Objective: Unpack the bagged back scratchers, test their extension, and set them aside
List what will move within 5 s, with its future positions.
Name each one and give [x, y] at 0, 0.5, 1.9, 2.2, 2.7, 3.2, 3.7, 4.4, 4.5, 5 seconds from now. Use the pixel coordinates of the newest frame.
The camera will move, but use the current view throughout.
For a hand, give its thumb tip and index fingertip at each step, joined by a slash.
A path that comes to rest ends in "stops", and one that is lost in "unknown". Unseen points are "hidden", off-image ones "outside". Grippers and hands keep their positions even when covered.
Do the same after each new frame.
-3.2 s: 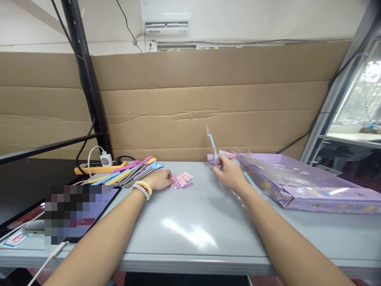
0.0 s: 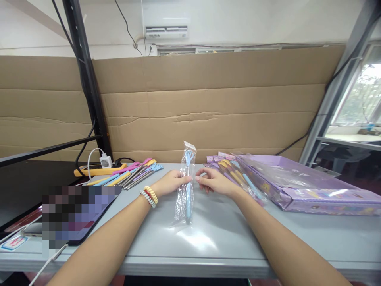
light blue back scratcher: [189, 188] [188, 186] [189, 187] [189, 188] [189, 187] [190, 189] [190, 190] [189, 188] [188, 184] [183, 167]
clear plastic bag: [186, 185] [186, 184] [186, 185] [186, 186] [187, 184] [186, 187] [186, 188] [186, 186] [185, 181] [178, 164]
small pink and white paper label: [190, 146] [188, 144] [189, 147] [190, 148] [190, 146] [191, 149] [191, 151] [192, 149] [192, 143] [162, 134]
left hand: [194, 178]/[190, 186] [193, 177]/[188, 187] [194, 179]/[187, 188] [194, 179]/[186, 188] [194, 179]/[186, 188] [194, 180]/[187, 190] [195, 182]/[185, 190] [194, 180]/[192, 185] [193, 177]/[190, 180] [186, 163]/[182, 162]
right hand: [195, 178]/[197, 179] [194, 182]/[197, 184] [193, 183]/[197, 189] [195, 183]/[197, 189] [193, 186]/[197, 191] [193, 193]/[194, 193] [193, 194]/[196, 194] [193, 195]/[196, 194] [193, 195]/[195, 194] [194, 183]/[194, 185]

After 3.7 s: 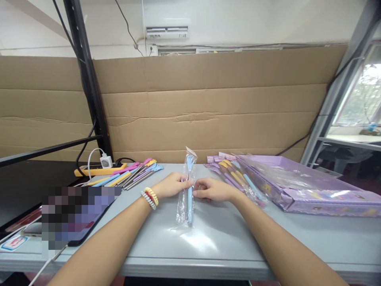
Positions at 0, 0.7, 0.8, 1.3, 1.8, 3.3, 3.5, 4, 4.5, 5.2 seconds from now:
light blue back scratcher: [190, 191] [189, 189] [188, 184] [184, 168] [175, 160] [177, 160] [178, 161] [179, 160] [182, 158] [193, 167]
clear plastic bag: [186, 188] [186, 186] [185, 181] [178, 164] [171, 159] [173, 159] [174, 159] [174, 159] [169, 154] [176, 160]
small pink and white paper label: [191, 152] [193, 149] [192, 143] [162, 134] [145, 133] [141, 144] [142, 143] [141, 144] [136, 139] [147, 140]
left hand: [195, 182]/[186, 190] [195, 181]/[192, 185] [193, 178]/[191, 180] [186, 164]/[183, 163] [177, 155]/[172, 159] [179, 158]/[171, 163] [180, 159]/[173, 164] [184, 161]/[179, 164] [164, 150]/[163, 157] [174, 154]/[170, 154]
right hand: [193, 195]/[196, 195] [194, 196]/[196, 195] [194, 196]/[195, 194] [195, 184]/[195, 186] [199, 180]/[197, 184] [201, 170]/[198, 168] [200, 171]/[197, 170] [201, 171]/[200, 169] [206, 166]/[206, 168] [201, 176]/[203, 176]

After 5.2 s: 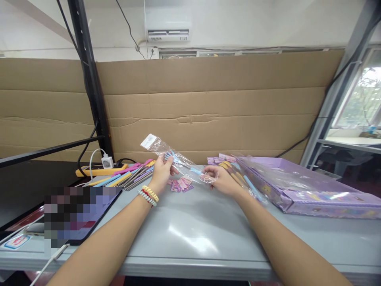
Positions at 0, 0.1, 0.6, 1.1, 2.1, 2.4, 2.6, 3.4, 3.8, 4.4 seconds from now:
light blue back scratcher: [194, 168] [195, 169] [200, 171] [200, 171] [204, 174] [203, 179] [201, 181] [219, 175] [213, 180] [209, 185]
clear plastic bag: [177, 161] [177, 160] [176, 159] [175, 158] [172, 158] [172, 158] [172, 156] [169, 159] [185, 173] [173, 165]
small pink and white paper label: [148, 141] [148, 140] [149, 138] [147, 139] [141, 146] [142, 140] [145, 136] hidden hidden [148, 140]
left hand: [175, 155]/[171, 155] [175, 154]/[170, 154] [174, 153]/[168, 153] [173, 153]/[166, 153] [166, 150]/[164, 153] [170, 152]/[169, 155] [180, 157]/[180, 161] [169, 153]/[169, 158] [184, 159]/[187, 164] [163, 152]/[162, 152]
right hand: [202, 177]/[203, 177] [202, 177]/[203, 179] [205, 177]/[205, 182] [207, 180]/[212, 185] [205, 179]/[203, 178] [203, 183]/[205, 184] [198, 186]/[200, 183] [205, 172]/[207, 176] [198, 179]/[206, 186] [200, 189]/[205, 191]

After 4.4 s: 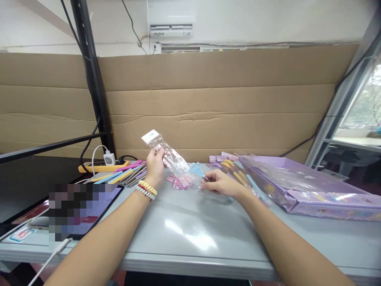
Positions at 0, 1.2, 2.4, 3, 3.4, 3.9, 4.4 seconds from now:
light blue back scratcher: [211, 184] [219, 175] [215, 174] [216, 177] [217, 176] [214, 177] [213, 177]
clear plastic bag: [175, 162] [178, 220] [170, 227] [177, 232] [168, 232] [177, 230] [173, 231]
small pink and white paper label: [150, 137] [196, 164] [199, 178] [203, 186] [200, 182] stops
left hand: [165, 149]/[164, 150] [196, 177]/[199, 173] [200, 179]/[198, 191] [202, 175]/[202, 184] [200, 181]/[199, 176] [197, 181]/[195, 170] [197, 181]/[197, 169]
right hand: [201, 187]/[207, 189] [203, 174]/[216, 177] [204, 173]/[203, 173] [201, 176]/[203, 174] [204, 175]/[204, 168] [206, 178]/[204, 178] [202, 176]/[205, 182]

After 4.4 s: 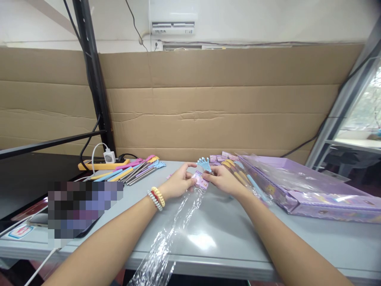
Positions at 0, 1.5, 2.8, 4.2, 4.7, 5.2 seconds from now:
light blue back scratcher: [214, 176] [216, 172] [222, 171] [211, 185] stops
clear plastic bag: [173, 230] [167, 223] [168, 230] [170, 230] [176, 228] [178, 226]
small pink and white paper label: [201, 181] [199, 177] [205, 171] [188, 182] hidden hidden
left hand: [198, 180]/[198, 169] [194, 182]/[199, 170] [194, 191]/[197, 180] [181, 183]/[182, 184] [183, 181]/[186, 179] [187, 176]/[188, 182]
right hand: [202, 175]/[206, 181] [202, 170]/[207, 175] [209, 167]/[211, 169] [200, 196]/[205, 189] [200, 195]/[207, 192] [202, 189]/[209, 190]

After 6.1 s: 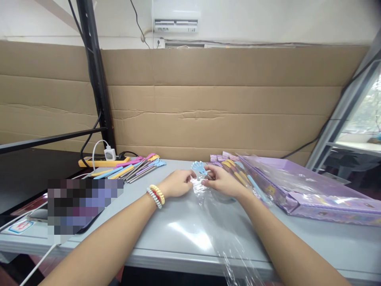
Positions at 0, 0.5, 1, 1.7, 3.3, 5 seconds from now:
light blue back scratcher: [213, 181] [214, 180] [221, 178] [220, 176] [218, 181] [316, 177]
clear plastic bag: [219, 230] [205, 230] [200, 232] [206, 222] [193, 170] [282, 171]
left hand: [190, 183]/[196, 181] [191, 183]/[197, 176] [201, 178]/[205, 167] [196, 167]/[197, 175] [194, 167]/[188, 161] [199, 186]/[199, 181]
right hand: [202, 183]/[200, 175] [201, 180]/[199, 178] [200, 177]/[200, 170] [203, 178]/[202, 171] [201, 177]/[200, 177] [304, 166]/[312, 166]

